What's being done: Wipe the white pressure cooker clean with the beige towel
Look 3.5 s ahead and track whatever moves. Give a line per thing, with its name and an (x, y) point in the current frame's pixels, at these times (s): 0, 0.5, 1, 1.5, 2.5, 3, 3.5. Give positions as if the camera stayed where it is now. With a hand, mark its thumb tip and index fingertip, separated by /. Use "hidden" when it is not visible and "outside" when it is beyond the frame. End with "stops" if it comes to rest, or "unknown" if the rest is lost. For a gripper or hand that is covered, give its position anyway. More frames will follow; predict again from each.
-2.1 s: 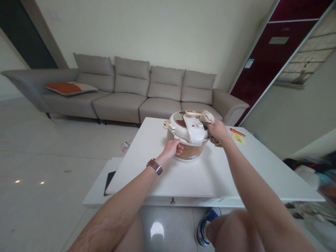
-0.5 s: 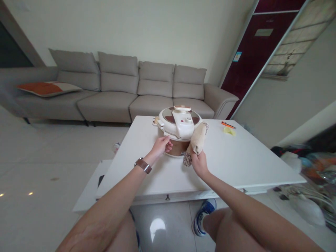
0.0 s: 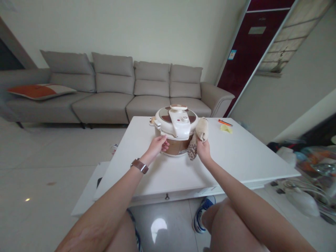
beige patterned towel: (199, 135) (196, 142) stops

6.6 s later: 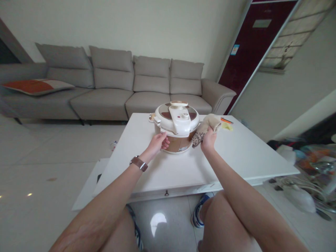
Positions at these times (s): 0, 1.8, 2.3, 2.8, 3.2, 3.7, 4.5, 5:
beige patterned towel: (206, 128) (199, 131) (193, 138) (193, 139) (195, 137) (198, 136) stops
right hand: (208, 128)/(205, 124) (199, 133)/(197, 129) (192, 138)/(191, 133) (195, 136)/(194, 132) (198, 134)/(197, 130) (201, 133)/(199, 130) stops

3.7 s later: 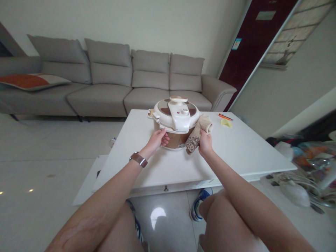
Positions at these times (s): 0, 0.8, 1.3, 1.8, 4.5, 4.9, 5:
beige patterned towel: (198, 132) (198, 133) (198, 133) (198, 133) (190, 144) (190, 144) (187, 145)
right hand: (200, 129)/(199, 126) (200, 129)/(199, 126) (200, 129)/(199, 126) (200, 129)/(199, 126) (193, 139)/(193, 136) (194, 136)/(192, 136) (191, 139)/(189, 137)

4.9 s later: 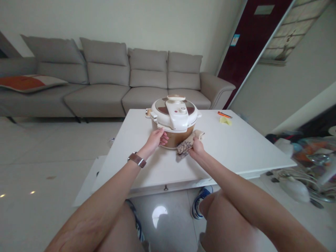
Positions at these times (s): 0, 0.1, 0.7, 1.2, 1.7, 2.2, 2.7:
beige patterned towel: (189, 143) (185, 143) (200, 124) (187, 116) (187, 141) (178, 146) (196, 139)
left hand: (165, 125)/(166, 135) (165, 126)/(166, 135) (166, 126)/(163, 135) (160, 124)/(158, 130) (160, 124)/(157, 130) (148, 122)/(147, 125) (158, 128)/(159, 133)
right hand: (192, 135)/(191, 135) (190, 137)/(188, 135) (199, 126)/(197, 122) (188, 136)/(185, 123) (192, 136)/(191, 132) (184, 140)/(183, 136) (201, 133)/(200, 131)

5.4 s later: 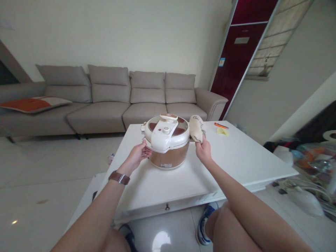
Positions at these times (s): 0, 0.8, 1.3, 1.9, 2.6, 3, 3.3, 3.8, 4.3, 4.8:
beige patterned towel: (196, 129) (195, 131) (195, 134) (197, 135) (198, 148) (206, 124) (186, 127) (188, 128) (187, 126) (198, 139)
right hand: (197, 140)/(195, 136) (197, 142)/(195, 140) (197, 142)/(196, 140) (199, 139)/(198, 135) (202, 139)/(201, 135) (203, 135)/(202, 130) (190, 142)/(186, 129) (192, 142)/(187, 134) (191, 139)/(188, 129) (201, 136)/(199, 132)

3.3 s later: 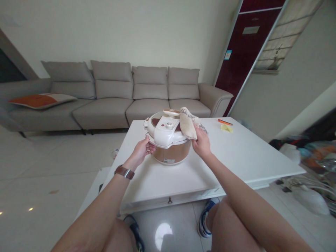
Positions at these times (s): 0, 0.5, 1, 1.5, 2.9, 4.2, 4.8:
beige patterned towel: (189, 123) (191, 124) (190, 122) (201, 135) (183, 160) (197, 127) (194, 151)
right hand: (193, 138)/(189, 125) (195, 138)/(190, 129) (194, 135)/(191, 125) (204, 132)/(202, 129) (191, 150)/(190, 145) (198, 136)/(199, 130) (195, 142)/(195, 139)

